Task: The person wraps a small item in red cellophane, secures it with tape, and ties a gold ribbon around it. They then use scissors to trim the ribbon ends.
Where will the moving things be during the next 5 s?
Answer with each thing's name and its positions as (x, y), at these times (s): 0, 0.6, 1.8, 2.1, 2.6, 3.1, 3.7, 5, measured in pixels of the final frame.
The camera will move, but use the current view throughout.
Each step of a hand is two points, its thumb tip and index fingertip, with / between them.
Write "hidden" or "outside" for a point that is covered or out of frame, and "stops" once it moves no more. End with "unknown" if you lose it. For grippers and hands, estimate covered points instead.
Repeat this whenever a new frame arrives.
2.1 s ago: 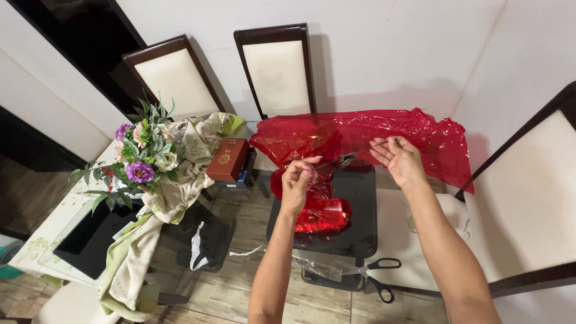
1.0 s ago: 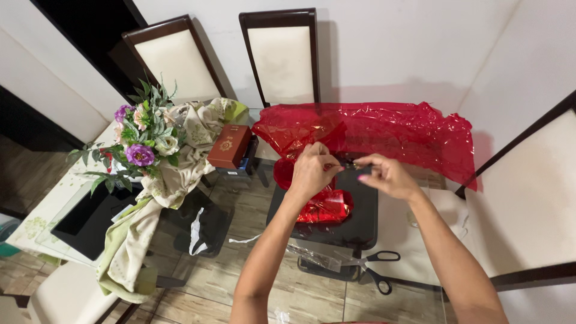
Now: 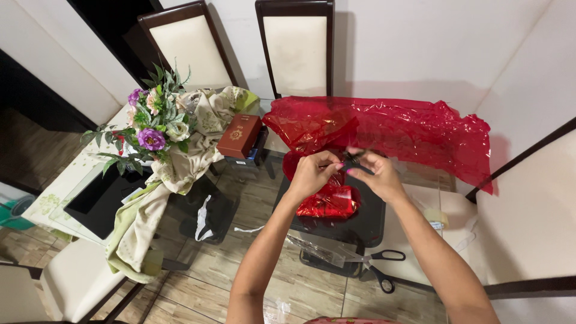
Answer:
gold ribbon bow: (350, 161) (348, 158) (342, 147) (343, 148) (341, 144) (336, 136) (336, 134) (335, 154)
left hand: (340, 165)/(337, 163) (344, 168)/(341, 175) (335, 150)/(338, 151) (336, 149)/(337, 145) (334, 146)/(335, 145) (332, 140)/(335, 140) (328, 138)/(326, 137) (320, 153)/(322, 146)
right hand: (353, 169)/(352, 159) (358, 162)/(355, 159) (362, 163)/(362, 147) (354, 157)/(349, 150) (343, 160)/(340, 144) (343, 156)/(340, 143) (350, 146)/(347, 147) (349, 153)/(347, 149)

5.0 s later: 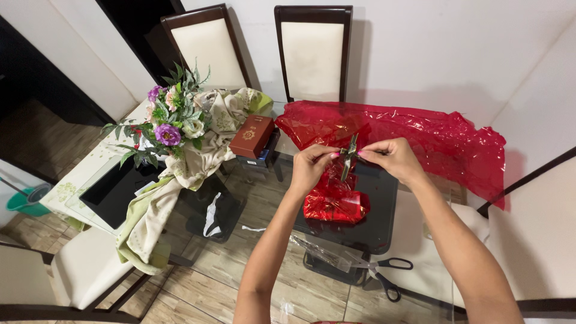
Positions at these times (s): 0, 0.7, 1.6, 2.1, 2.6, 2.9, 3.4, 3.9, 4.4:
gold ribbon bow: (349, 156) (348, 163) (340, 181) (335, 224) (337, 208) (335, 204) (328, 200) stops
left hand: (334, 154)/(336, 147) (331, 163)/(333, 159) (330, 186)/(333, 180) (322, 223)/(326, 222) (328, 205)/(327, 202) (328, 199)/(328, 197) (320, 194)/(319, 191) (314, 189)/(315, 186) (312, 194)/(313, 191)
right hand: (363, 156)/(361, 152) (359, 164)/(357, 159) (352, 180)/(351, 175) (345, 226)/(345, 221) (350, 210)/(351, 207) (350, 205)/(351, 201) (343, 199)/(345, 198) (338, 195)/(338, 192) (338, 201)/(337, 197)

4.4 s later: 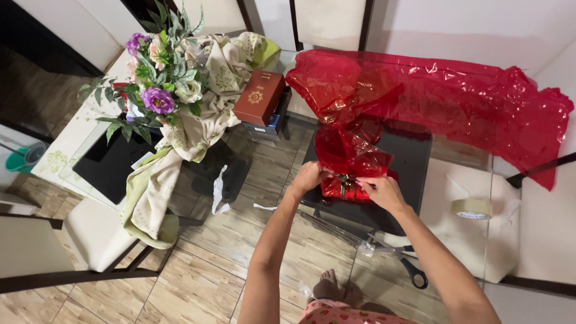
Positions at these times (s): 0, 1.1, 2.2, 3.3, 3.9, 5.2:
gold ribbon bow: (345, 182) (349, 183) (348, 183) (353, 188) (359, 189) (359, 193)
gift wrapped in red cellophane: (351, 175) (358, 180) (357, 180) (360, 184) (361, 184) (363, 189)
left hand: (331, 175)/(332, 171) (352, 162)/(357, 156) (354, 163)/(360, 158) (357, 166)/(359, 164) (351, 168)/(353, 166) (360, 165)/(361, 162)
right hand: (362, 184)/(360, 178) (384, 170)/(382, 165) (375, 161)/(368, 159) (381, 174)/(379, 174) (382, 169)/(384, 168) (367, 160)/(367, 160)

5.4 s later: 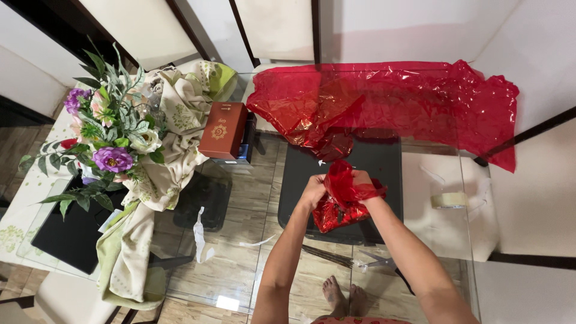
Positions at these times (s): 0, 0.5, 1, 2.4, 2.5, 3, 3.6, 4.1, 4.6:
left hand: (337, 183)/(339, 183) (337, 183)/(338, 183) (338, 183)/(333, 180) (330, 187)/(332, 184) (331, 187)/(332, 184) (330, 188)/(332, 184) (323, 188)/(325, 187) (311, 194)/(307, 194) (322, 181)/(324, 177)
right hand: (339, 176)/(338, 176) (343, 179)/(337, 181) (341, 178)/(338, 179) (342, 181)/(333, 175) (341, 183)/(332, 176) (341, 179)/(334, 177) (343, 192)/(341, 190) (361, 200)/(361, 190) (360, 196)/(354, 189)

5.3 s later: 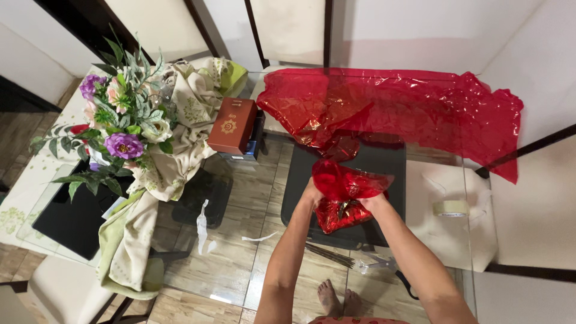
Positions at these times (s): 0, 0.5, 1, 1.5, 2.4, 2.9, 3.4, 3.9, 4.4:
right hand: (360, 175)/(354, 172) (346, 182)/(343, 181) (346, 183)/(345, 185) (345, 184)/(342, 187) (348, 187)/(342, 182) (347, 178)/(337, 180) (346, 197)/(345, 193) (341, 197)/(334, 187) (342, 194)/(337, 188)

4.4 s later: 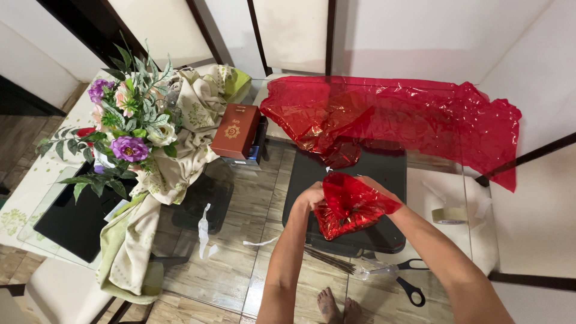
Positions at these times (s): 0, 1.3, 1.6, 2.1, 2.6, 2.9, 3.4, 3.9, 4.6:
left hand: (338, 191)/(341, 188) (322, 202)/(319, 202) (321, 199)/(318, 197) (333, 219)/(322, 204) (340, 229)/(333, 220) (377, 227)/(381, 209) (370, 217)/(370, 208) (372, 212)/(373, 202) (370, 216)/(371, 212)
right hand: (344, 201)/(339, 195) (370, 208)/(369, 201) (376, 205)/(371, 200) (370, 207)/(376, 195) (373, 209)/(377, 192) (379, 201)/(377, 192) (381, 203)/(381, 198) (378, 197)/(375, 193) (383, 210)/(380, 202)

